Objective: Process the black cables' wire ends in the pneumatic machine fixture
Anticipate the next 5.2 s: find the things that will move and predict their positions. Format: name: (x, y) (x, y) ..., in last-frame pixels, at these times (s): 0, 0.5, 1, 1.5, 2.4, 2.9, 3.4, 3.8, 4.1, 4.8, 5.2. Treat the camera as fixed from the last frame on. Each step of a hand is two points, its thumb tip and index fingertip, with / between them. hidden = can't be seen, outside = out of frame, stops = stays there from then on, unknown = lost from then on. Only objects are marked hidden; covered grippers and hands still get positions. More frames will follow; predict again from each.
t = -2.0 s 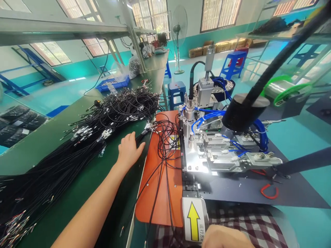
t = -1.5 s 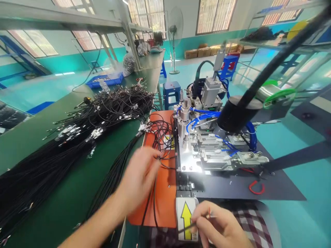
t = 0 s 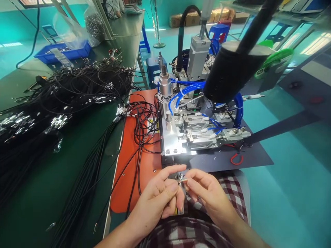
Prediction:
black cable with stripped colored wire ends: (180, 180) (185, 186) (189, 195) (185, 185) (184, 186) (183, 190) (183, 187) (166, 194) (176, 190) (186, 183) (185, 182)
left hand: (181, 182)/(186, 170) (187, 189)/(185, 183) (188, 198)/(187, 204) (181, 187)/(185, 187) (187, 186)/(185, 186) (181, 185)/(180, 196) (185, 185)/(181, 195) (168, 189)/(167, 197) (174, 186)/(173, 196) (185, 179)/(183, 186) (184, 179)/(183, 185)
right hand: (186, 179)/(185, 185) (188, 182)/(188, 190) (189, 186)/(192, 195) (188, 181)/(192, 188) (185, 189)/(190, 201) (188, 189)/(190, 200) (183, 183)/(185, 189) (181, 182)/(182, 188) (178, 187)/(181, 192) (189, 184)/(190, 188) (189, 184)/(189, 190)

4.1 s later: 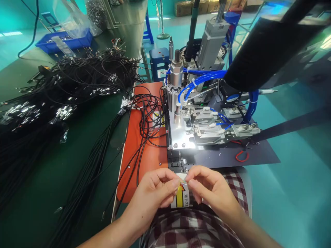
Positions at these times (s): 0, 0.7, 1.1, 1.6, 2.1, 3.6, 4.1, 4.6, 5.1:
black cable with stripped colored wire ends: (183, 183) (193, 177) (192, 175) (192, 178) (197, 189) (184, 175) (189, 176) stops
left hand: (182, 179)/(180, 188) (193, 172)/(190, 179) (191, 173)/(190, 178) (195, 176)/(189, 182) (200, 185)/(192, 191) (182, 169)/(180, 176) (191, 176)/(186, 182) stops
right hand: (186, 180)/(188, 185) (196, 178)/(196, 182) (196, 178)/(196, 183) (197, 177)/(199, 185) (198, 186)/(199, 187) (187, 174)/(188, 179) (191, 175)/(194, 184) (190, 174)/(191, 181) (190, 171)/(189, 175)

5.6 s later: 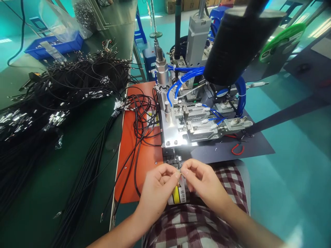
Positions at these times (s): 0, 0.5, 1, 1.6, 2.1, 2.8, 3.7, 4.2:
left hand: (184, 172)/(179, 179) (181, 172)/(177, 179) (180, 168)/(176, 177) (181, 170)/(176, 177) (181, 171)/(177, 176) (184, 172)/(179, 179) (186, 175)/(181, 183) (185, 177)/(183, 173)
right hand: (181, 168)/(183, 175) (180, 171)/(182, 175) (181, 170)/(184, 177) (180, 171)/(182, 176) (180, 171)/(182, 176) (180, 169)/(182, 176) (186, 173)/(192, 184) (189, 167)/(195, 176)

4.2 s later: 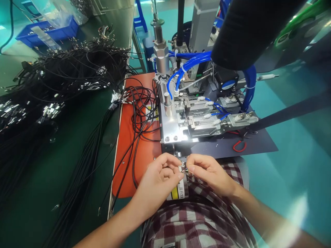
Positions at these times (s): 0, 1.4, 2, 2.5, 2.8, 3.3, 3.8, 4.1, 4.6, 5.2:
black cable with stripped colored wire ends: (185, 170) (180, 154) stops
left hand: (184, 174)/(182, 171) (172, 160)/(178, 154) (169, 161)/(178, 154) (169, 162)/(177, 154) (173, 162)/(178, 155) stops
right hand: (188, 165)/(195, 174) (184, 152)/(187, 159) stops

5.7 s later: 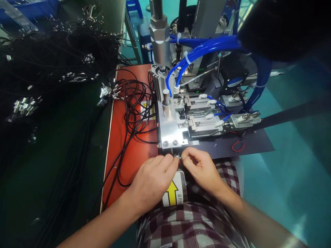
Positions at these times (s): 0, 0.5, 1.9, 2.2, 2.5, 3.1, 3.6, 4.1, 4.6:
right hand: (184, 157)/(186, 165) (183, 157)/(184, 166) (183, 153)/(182, 159) stops

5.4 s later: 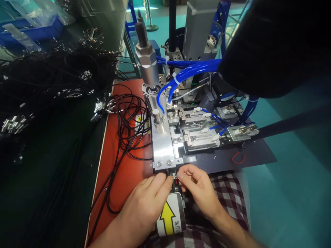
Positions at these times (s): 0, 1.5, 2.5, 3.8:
left hand: (165, 190)/(174, 178) (157, 192)/(170, 184) (155, 187)/(166, 182) (158, 193)/(170, 178)

